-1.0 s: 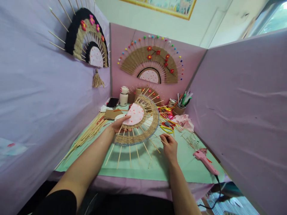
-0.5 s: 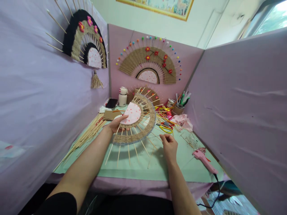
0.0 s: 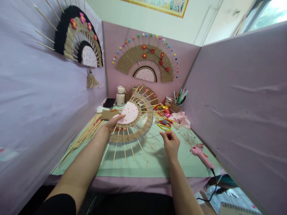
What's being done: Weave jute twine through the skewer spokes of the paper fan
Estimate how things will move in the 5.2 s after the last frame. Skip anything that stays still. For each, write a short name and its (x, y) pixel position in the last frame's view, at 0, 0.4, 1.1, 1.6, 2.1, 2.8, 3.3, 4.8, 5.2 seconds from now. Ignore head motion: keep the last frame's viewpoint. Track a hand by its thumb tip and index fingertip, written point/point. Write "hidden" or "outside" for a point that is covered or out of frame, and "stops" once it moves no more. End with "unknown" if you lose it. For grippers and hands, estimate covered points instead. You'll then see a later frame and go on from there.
paper fan with skewer spokes and woven jute: (133, 121) (133, 122) (136, 124) (137, 126) (136, 126) (135, 126) (135, 128) (147, 131) (147, 131)
thin blue-gray twine strand: (155, 136) (154, 137) (158, 134) (159, 135) (159, 135) (164, 134) (164, 138) hidden hidden
left hand: (126, 116)/(132, 118) (125, 116)/(131, 119) (127, 117)/(133, 120) (129, 120)/(134, 126) (128, 120)/(133, 125) (127, 120)/(132, 124) (126, 121)/(130, 127) (138, 125)/(145, 132) (138, 124)/(145, 131)
right hand: (161, 132)/(164, 136) (160, 133)/(163, 137) (163, 132)/(162, 133) (162, 132)/(162, 134) (163, 132)/(164, 135) (171, 132)/(171, 132) (172, 133)/(172, 134) (161, 135)/(160, 133) (158, 136)/(156, 134)

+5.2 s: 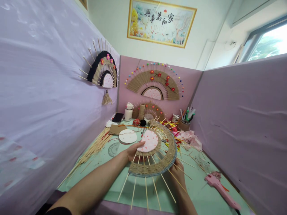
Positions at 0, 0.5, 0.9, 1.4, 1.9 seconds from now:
paper fan with skewer spokes and woven jute: (155, 149) (155, 149) (155, 148) (152, 146) (150, 143)
left hand: (145, 141)/(152, 150) (146, 141)/(152, 149) (146, 141)/(151, 148) (144, 139)/(151, 146) (142, 137)/(148, 144)

